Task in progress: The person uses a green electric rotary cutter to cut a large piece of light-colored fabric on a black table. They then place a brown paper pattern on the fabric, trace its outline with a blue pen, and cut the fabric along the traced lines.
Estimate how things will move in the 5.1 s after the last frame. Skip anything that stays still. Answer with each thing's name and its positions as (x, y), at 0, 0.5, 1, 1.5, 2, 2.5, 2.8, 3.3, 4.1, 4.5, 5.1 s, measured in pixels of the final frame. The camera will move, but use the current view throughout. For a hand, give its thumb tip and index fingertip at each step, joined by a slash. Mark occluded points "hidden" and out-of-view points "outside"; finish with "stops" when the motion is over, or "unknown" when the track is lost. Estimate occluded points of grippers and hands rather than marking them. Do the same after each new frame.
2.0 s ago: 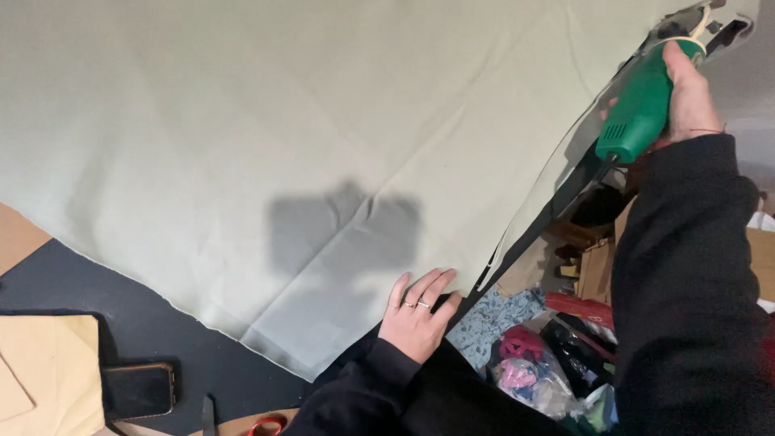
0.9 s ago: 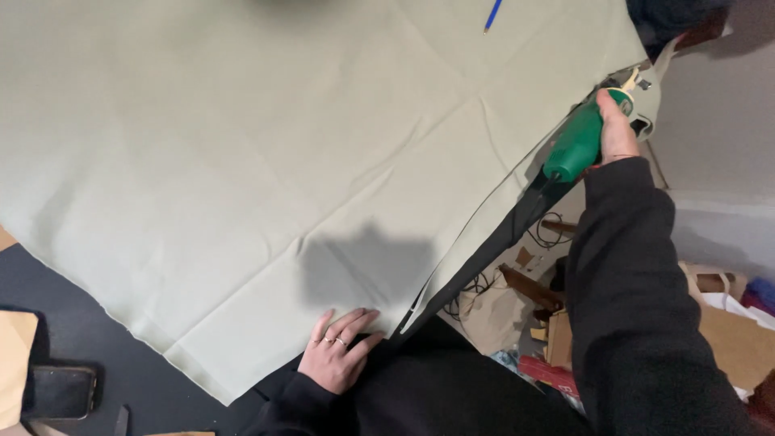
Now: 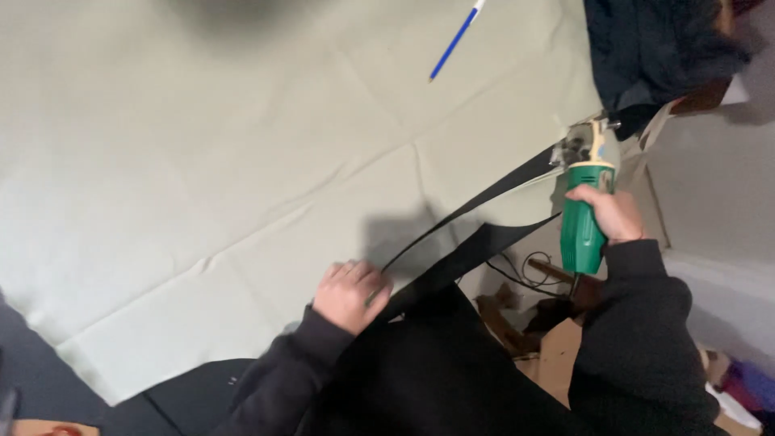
green electric rotary cutter: (586, 194) (638, 159) (640, 138) (641, 92) (636, 54) (639, 20) (634, 0) outside outside outside outside
black power cord: hidden (624, 217) (624, 217) (624, 217) (624, 217) (652, 155) (626, 153) (650, 177) (745, 36) (661, 7) outside
left hand: (388, 288)/(382, 285) (559, 147)/(577, 120) (559, 141)/(581, 117) (561, 138)/(582, 115) (562, 132)/(581, 113) (622, 181)/(627, 152) (608, 207)/(607, 177) (592, 230)/(584, 224) (698, 92)/(699, 91) (573, 84)/(565, 66) (570, 64)/(564, 58)
right hand: (576, 190)/(576, 193) (625, 172)/(625, 154) (624, 151)/(624, 131) (628, 103)/(625, 95) (621, 66)/(622, 63) (623, 32)/(622, 34) (615, 8)/(612, 13) outside outside outside outside

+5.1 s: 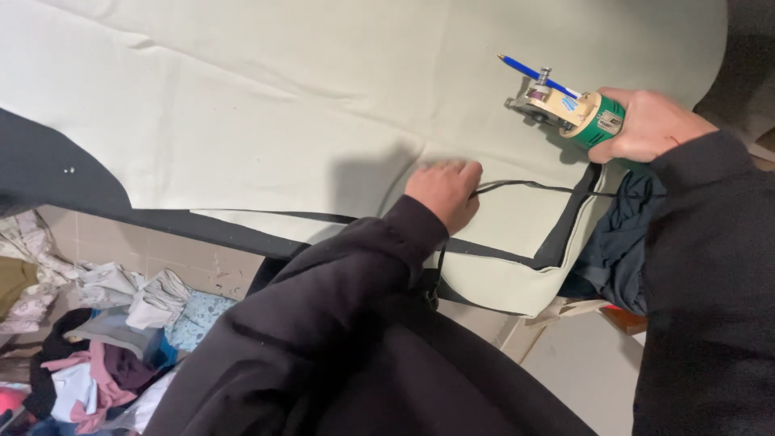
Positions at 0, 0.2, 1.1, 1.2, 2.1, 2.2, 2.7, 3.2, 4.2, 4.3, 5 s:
green electric rotary cutter: (591, 120) (585, 113) (556, 97) (546, 100) (468, 52) (455, 46) (424, 20) (409, 3) outside outside (401, 1)
black power cord: (533, 185) (535, 195) (518, 196) (505, 197) (462, 165) (456, 163) (449, 142) (450, 130) (461, 131) stops
left hand: (469, 192)/(469, 183) (488, 215)/(475, 205) (467, 223)/(453, 216) (451, 221)/(439, 213) (372, 184)/(365, 179) (365, 182)/(358, 176) (347, 166)/(341, 160) (340, 154)/(331, 153) (291, 47)/(273, 18) (289, 49)/(270, 21) (285, 52)/(281, 29)
right hand: (595, 160)/(591, 116) (592, 153)/(586, 106) (569, 142)/(564, 91) (553, 142)/(550, 92) (471, 93)/(472, 48) (458, 88)/(459, 42) (429, 61)/(430, 19) (416, 45)/(420, 5) (417, 39)/outside (429, 39)/outside (409, 42)/outside

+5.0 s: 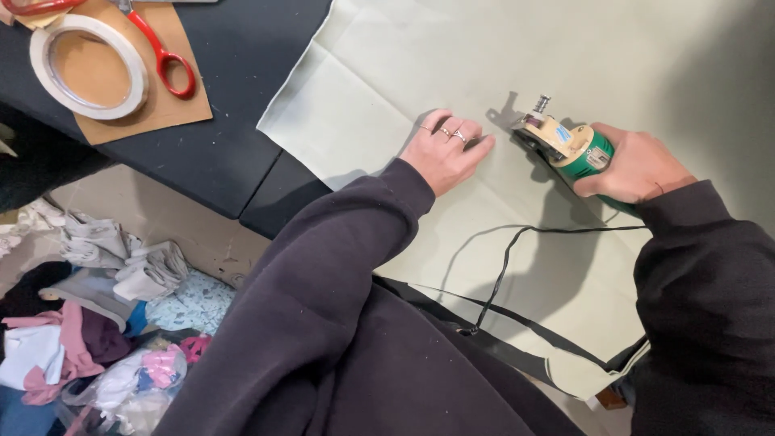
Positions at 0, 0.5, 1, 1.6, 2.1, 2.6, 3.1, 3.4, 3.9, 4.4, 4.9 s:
green electric rotary cutter: (581, 153) (572, 144) (560, 134) (521, 95) (481, 56) (436, 15) outside outside (376, 74) (356, 172) (208, 291)
pale green fabric panel: (472, 233) (472, 233) (472, 233) (472, 233) (472, 233) (472, 233) (472, 233) (472, 233) (333, 261) (276, 263) (205, 271)
left hand: (472, 149)/(489, 138) (469, 144)/(485, 137) (472, 144)/(477, 142) (468, 143)/(473, 135) (461, 138)/(468, 129) (455, 125)/(460, 116) (448, 117)/(451, 108) (441, 114)/(446, 102) (287, 69)/(243, 25) (259, 77)/(251, 48) (194, 179)/(185, 170)
right hand: (580, 191)/(580, 143) (570, 185)/(572, 138) (558, 174)/(559, 131) (520, 135)/(521, 87) (480, 94)/(485, 54) (437, 50)/(441, 18) (375, 5)/outside outside (362, 118)/(387, 54) (326, 204)/(358, 154) (178, 304)/(208, 284)

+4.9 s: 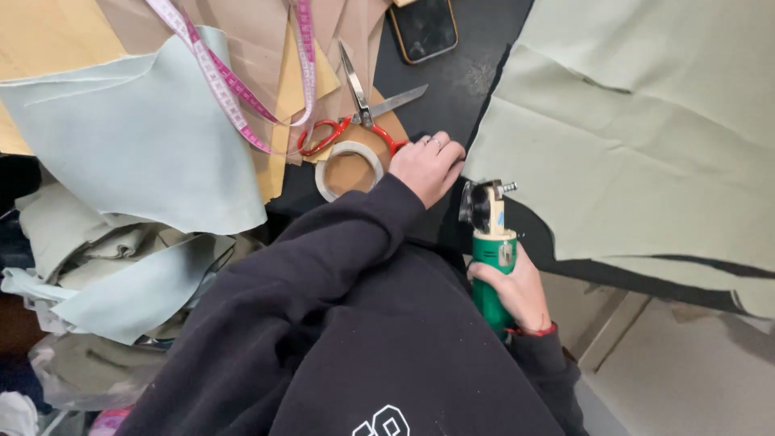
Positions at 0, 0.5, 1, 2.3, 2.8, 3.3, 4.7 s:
green electric rotary cutter: (493, 252) (454, 247) (462, 226) (524, 108) (524, 158) (580, 204) (555, 129)
small pale green fabric strip: hidden hidden hidden (480, 100) (474, 91) (440, 68) (366, 123)
left hand: (462, 163)/(456, 157) (446, 176)/(439, 175) (441, 176)/(435, 178) (437, 164)/(433, 162) (456, 142)/(439, 115) (424, 73)/(415, 68) (354, 135)/(350, 129)
right hand: (477, 267)/(486, 249) (435, 246)/(449, 241) (448, 221)/(460, 218) (512, 96)/(508, 107) (511, 164)/(511, 156) (566, 213)/(570, 197) (545, 137)/(542, 130)

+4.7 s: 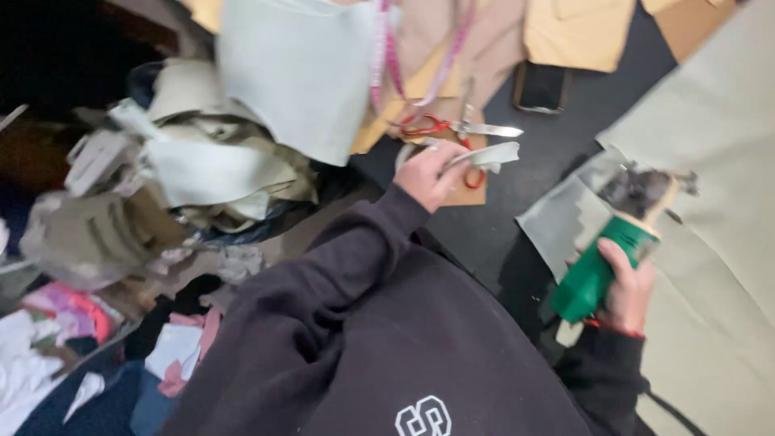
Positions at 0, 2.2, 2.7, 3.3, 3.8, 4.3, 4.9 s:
green electric rotary cutter: (615, 242) outside outside outside outside outside (686, 419)
pale green fabric panel: (654, 315) hidden (613, 139) (647, 283) (656, 308) (696, 305) (587, 209)
right hand: (606, 243)/(602, 238) (653, 316)/(738, 332) (675, 247)/(690, 216) (689, 424)/(696, 424) outside/(722, 432) (642, 428)/outside (681, 316)/(689, 336)

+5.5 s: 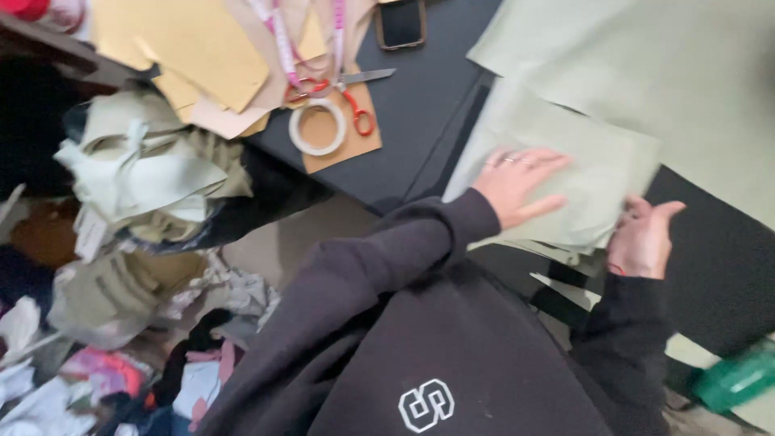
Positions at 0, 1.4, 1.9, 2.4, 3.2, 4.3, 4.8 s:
blue pen: hidden hidden (509, 241) (515, 267) (566, 259) (547, 247) (498, 273)
roll of masking tape: (317, 126) (325, 132) (471, 216) (487, 257) (482, 267) (480, 270) (457, 221)
pale green fabric panel: (557, 170) (532, 170) stops
left hand: (561, 206)/(571, 160) (345, 154)/(333, 149) (439, 237)/(448, 232) (448, 266)/(469, 263) (467, 263)/(458, 274) (469, 269)/(460, 277) (468, 256)/(456, 242)

